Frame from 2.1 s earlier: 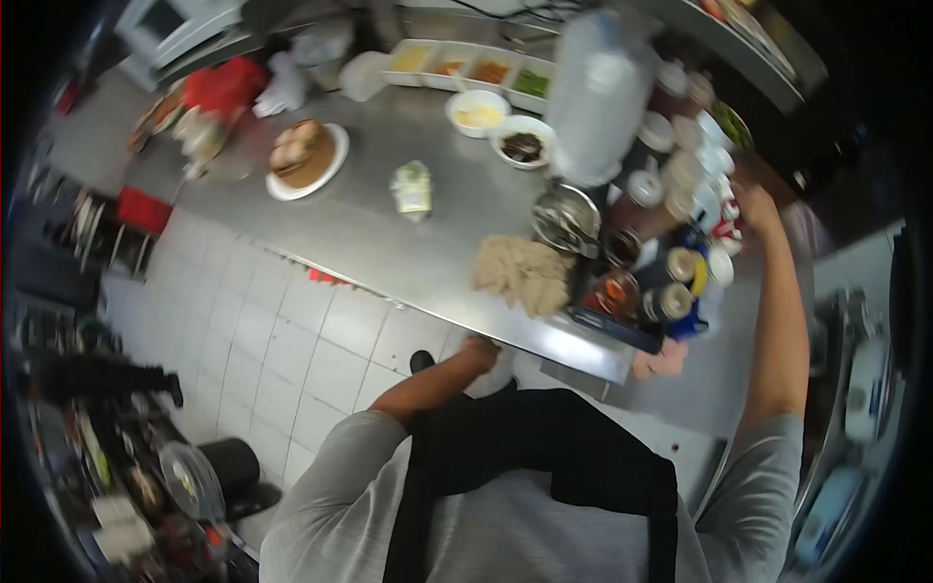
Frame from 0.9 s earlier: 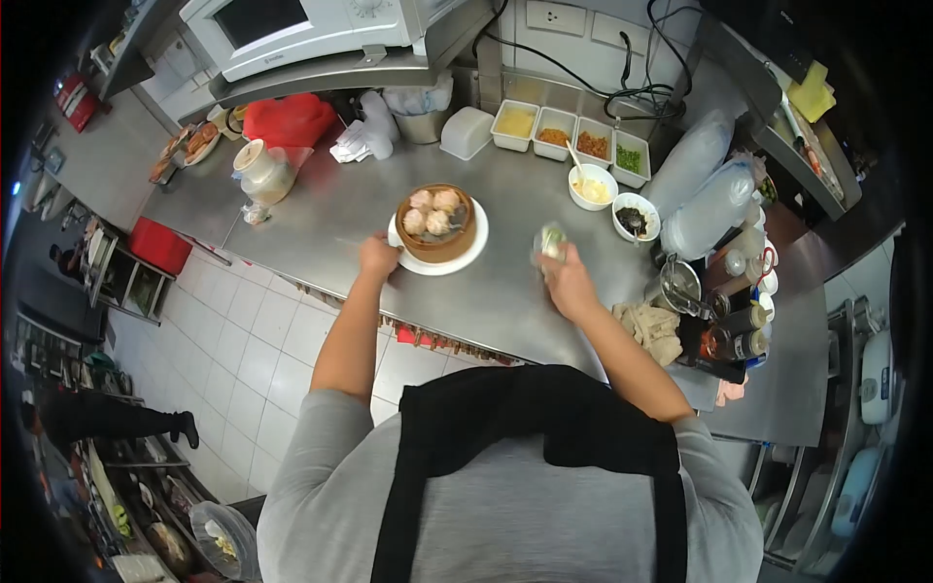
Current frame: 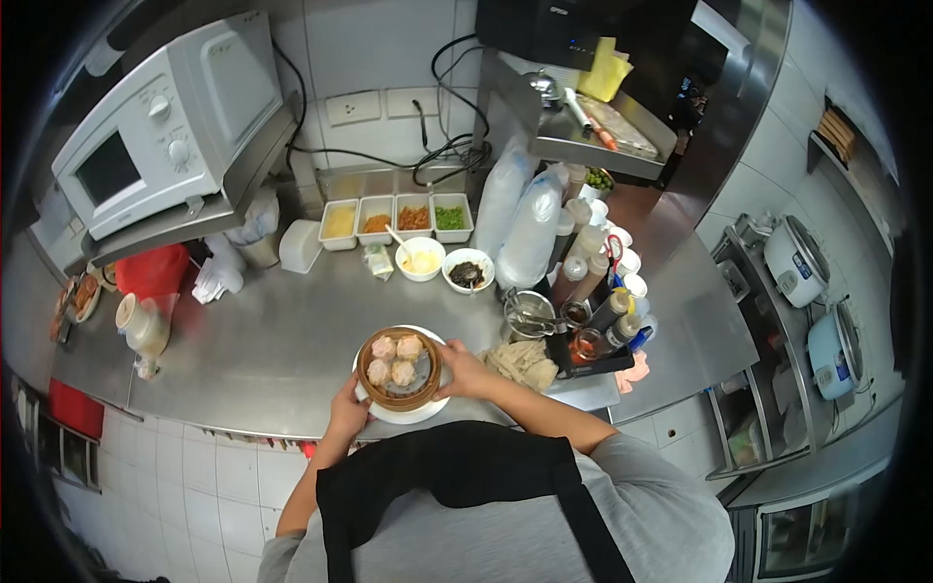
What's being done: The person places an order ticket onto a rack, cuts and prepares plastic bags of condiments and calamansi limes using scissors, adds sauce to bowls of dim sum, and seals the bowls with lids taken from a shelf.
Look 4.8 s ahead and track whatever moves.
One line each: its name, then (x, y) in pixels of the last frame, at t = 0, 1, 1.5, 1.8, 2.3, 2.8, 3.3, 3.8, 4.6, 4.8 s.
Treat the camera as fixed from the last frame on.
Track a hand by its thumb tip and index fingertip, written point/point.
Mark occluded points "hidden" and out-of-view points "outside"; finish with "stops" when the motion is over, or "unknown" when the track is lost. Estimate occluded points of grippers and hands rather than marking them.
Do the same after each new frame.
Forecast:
bamboo steamer of dumplings on white plate: (399, 369) (438, 358) stops
squeeze bottle of brown sauce: (570, 278) (570, 278) (592, 261) (576, 264) (467, 328) (486, 340) (558, 302) (574, 262) (565, 283) (565, 283)
left hand: (372, 397)/(364, 368) (416, 415)/(409, 394) (408, 427)/(404, 413) (399, 421)/(396, 408) (374, 437)/(369, 424) (376, 432)/(372, 419) (377, 414)/(374, 401) (395, 390)/(384, 371) (367, 399)/(357, 382) (369, 414)/(360, 397)
right hand: (436, 399)/(431, 342) (627, 229)/(622, 220) (595, 256)/(615, 215) (553, 281)/(558, 243) (486, 343)/(464, 318) (507, 351)/(479, 327) (540, 319)/(534, 280) (559, 267)/(583, 242) (509, 389)/(505, 356) (519, 368)/(507, 350)

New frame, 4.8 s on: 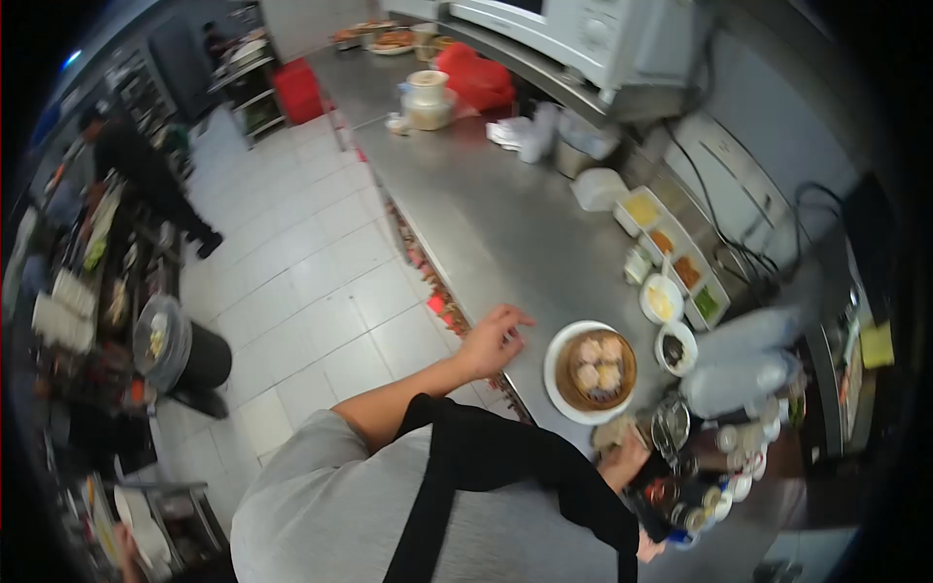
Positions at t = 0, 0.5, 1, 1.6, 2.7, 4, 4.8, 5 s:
red takeaway bag: (475, 79) (475, 79) (475, 79) (475, 79) (469, 72) (505, 154) (569, 230) (574, 232)
white paper bowl of dim sum: hidden (169, 365) (169, 365) (169, 365) (169, 365) (432, 143) (463, 208) (471, 220)
left hand: (521, 340)/(532, 323) (434, 238)/(436, 219) (462, 122)/(457, 121) (530, 124)/(525, 120) (411, 108)/(406, 110) (408, 157)/(414, 148) (437, 238)/(447, 229) (450, 250)/(458, 239)
right hand: (619, 446)/(631, 426) (635, 425)/(640, 416) (522, 283)/(535, 269) (571, 303)/(569, 286) (441, 69)/(463, 55) (524, 147)/(522, 138) (566, 241)/(575, 203) (553, 243)/(556, 206)

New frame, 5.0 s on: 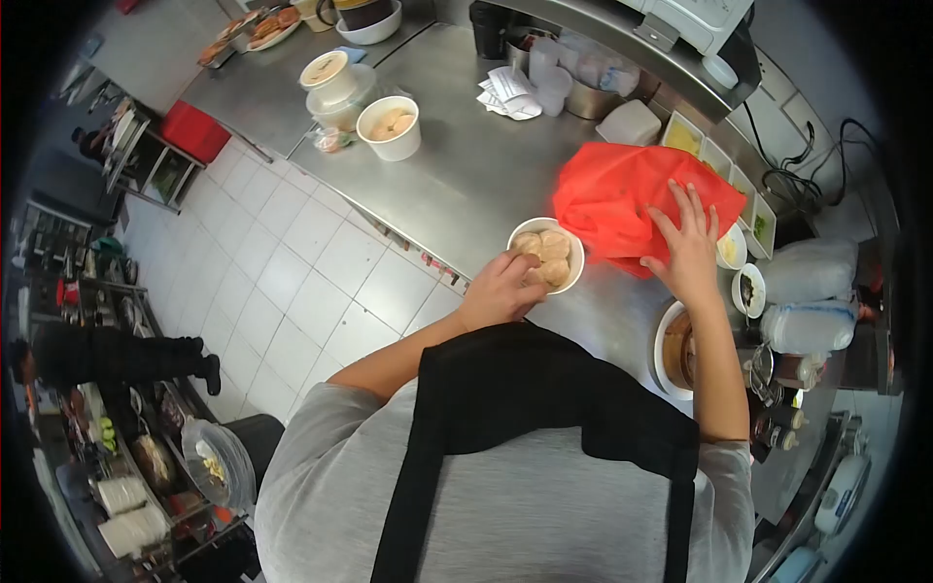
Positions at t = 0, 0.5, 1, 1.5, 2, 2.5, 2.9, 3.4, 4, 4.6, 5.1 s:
red takeaway bag: (639, 204) (632, 209) (625, 211) (624, 218) (634, 214) (604, 199) (598, 192) (629, 183) stops
white paper bowl of dim sum: (545, 255) (545, 258) (545, 258) (545, 258) (545, 258) (545, 258) (545, 258) (545, 258) (545, 258) (581, 284) (616, 310)
white paper bowl of dim sum: (389, 127) (389, 127) (389, 127) (389, 127) (389, 127) (389, 127) (389, 127) (389, 127) (389, 127) (447, 171) (558, 259)
left hand: (533, 302)/(543, 290) (585, 137)/(593, 135) (595, 202)/(594, 185) (568, 214)/(592, 213) (592, 210)/(595, 197) (591, 180)/(611, 162) (572, 180)/(588, 160) (560, 142)/(640, 94) (336, 122)/(330, 121) (414, 165)/(424, 147) (532, 222)/(536, 206)
right hand: (655, 258)/(653, 214) (651, 279)/(659, 271) (650, 225)/(667, 220) (654, 203)/(656, 204) (664, 200)/(670, 208) (656, 241)/(644, 204) (657, 231)/(651, 219) (743, 203)/(743, 177) (581, 327)/(590, 321) (596, 309)/(606, 298) (721, 386)/(732, 380)

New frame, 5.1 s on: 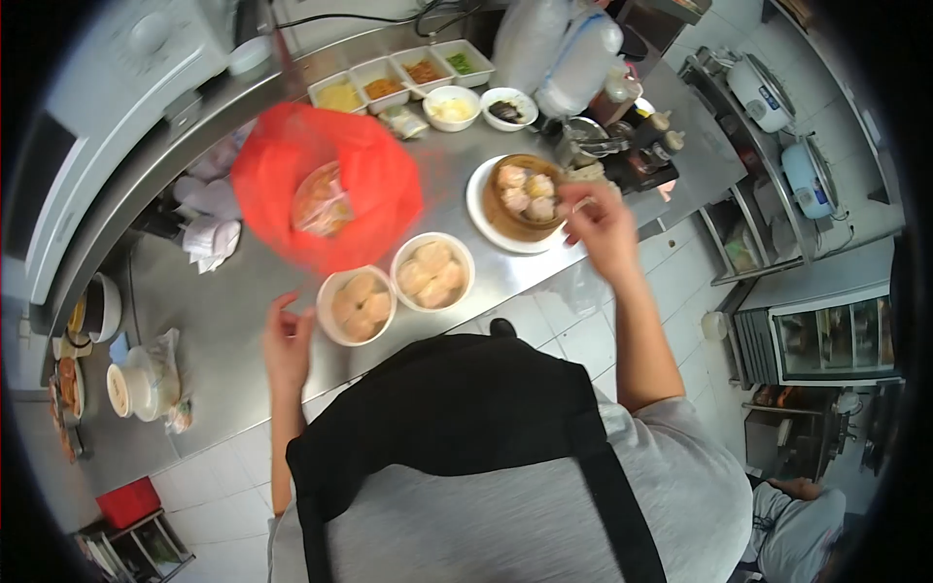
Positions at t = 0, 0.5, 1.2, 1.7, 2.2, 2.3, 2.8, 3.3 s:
squeeze bottle of brown sauce: (609, 99) (614, 97) (544, 161) (467, 225) (378, 273) (389, 267) (561, 130) (619, 87)
left hand: (308, 314)/(298, 300) (412, 283)/(404, 279) (382, 418)/(371, 418) (333, 470)/(325, 470) (295, 481)/(289, 481) (292, 481)/(287, 481) (289, 430)/(283, 428) (342, 386)/(334, 385)
right hand: (561, 211)/(563, 193) (617, 101)/(628, 84) (553, 191)/(524, 142) (489, 219)/(458, 206) (412, 273)/(375, 251) (415, 266)/(379, 242) (560, 100)/(533, 69) (600, 97)/(621, 88)

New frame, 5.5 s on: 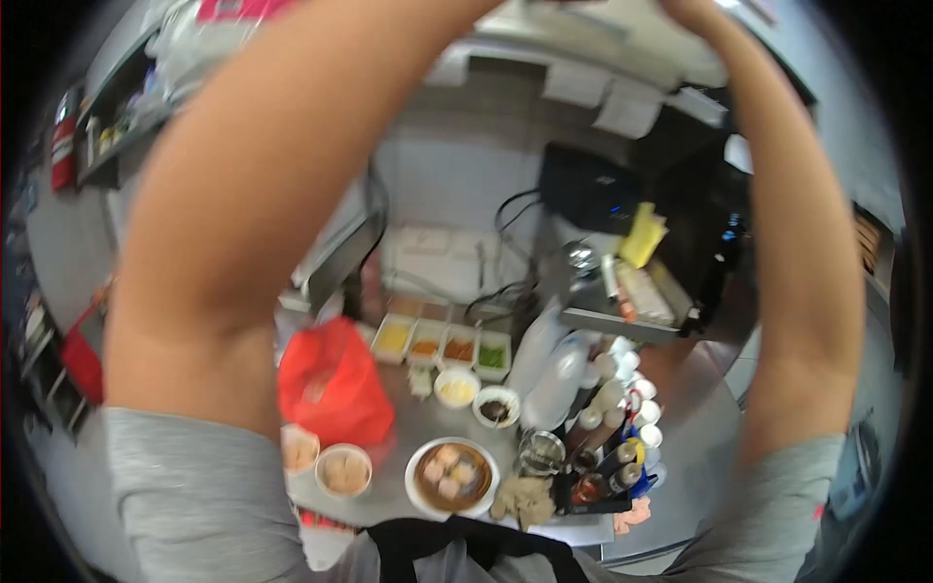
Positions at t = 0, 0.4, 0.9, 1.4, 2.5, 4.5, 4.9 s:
clear round plastic lid: hidden hidden (768, 38) (764, 97) (776, 108) hidden (346, 462)
translucent plastic bin of lids: (598, 32) (657, 33) (664, 42) (662, 58) (665, 53) hidden hidden
left hand: outside (623, 3)/outside (623, 12)/outside (626, 34)/(652, 9) (630, 31)/(653, 8) unknown
right hand: outside (735, 7)/outside unknown

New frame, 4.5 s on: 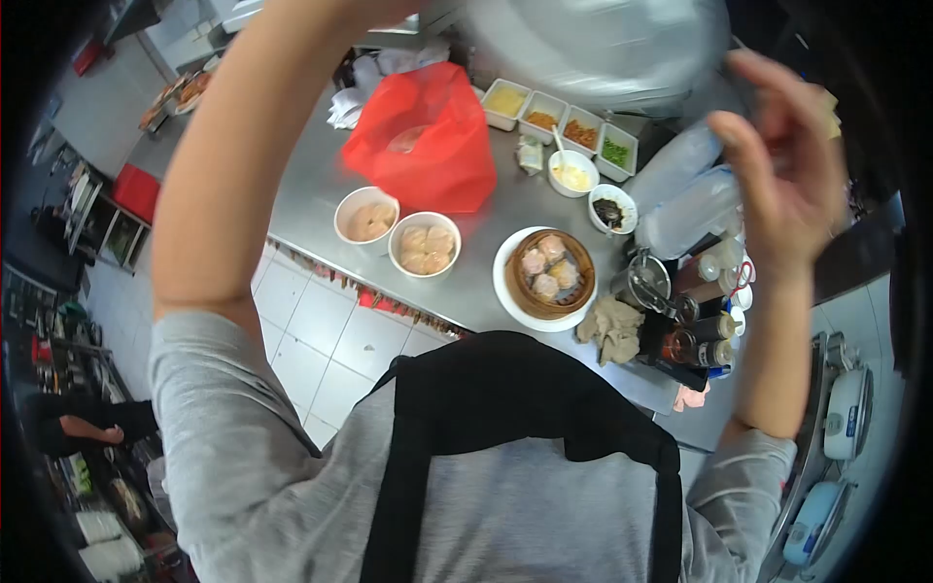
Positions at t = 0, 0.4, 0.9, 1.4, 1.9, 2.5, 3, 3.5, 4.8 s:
white paper bowl of dim sum: (426, 245) (426, 245) (426, 245) (426, 245) (426, 245) (468, 238) (462, 238) stops
clear round plastic lid: hidden (429, 234) (423, 244) (453, 234) (522, 186) (470, 235) (462, 236) stops

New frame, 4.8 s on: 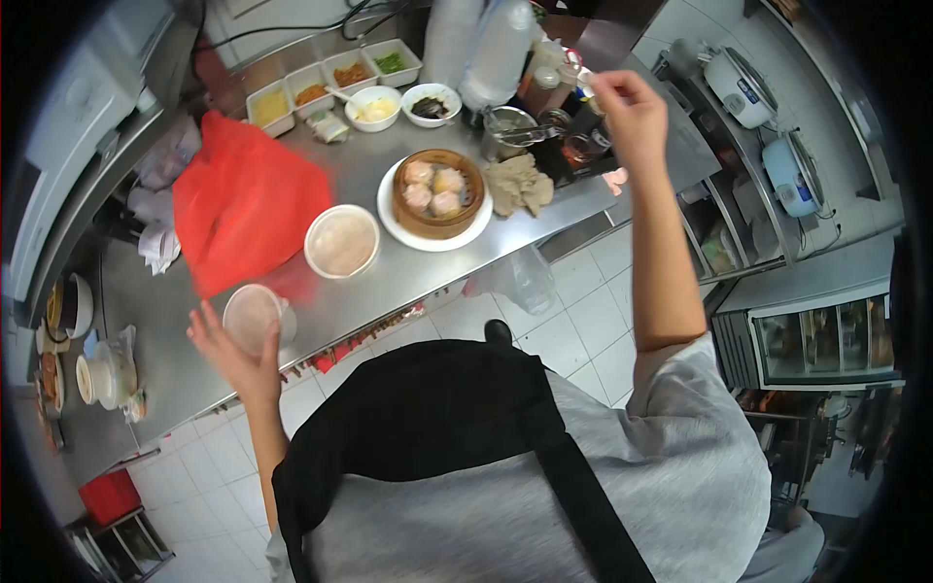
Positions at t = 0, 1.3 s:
white paper bowl of dim sum: (257, 319) (295, 300)
clear round plastic lid: (254, 316) (286, 300)
left hand: (272, 324)/(212, 300) (634, 143)/(630, 150)
right hand: (583, 85)/(586, 85) (677, 231)/(676, 216)

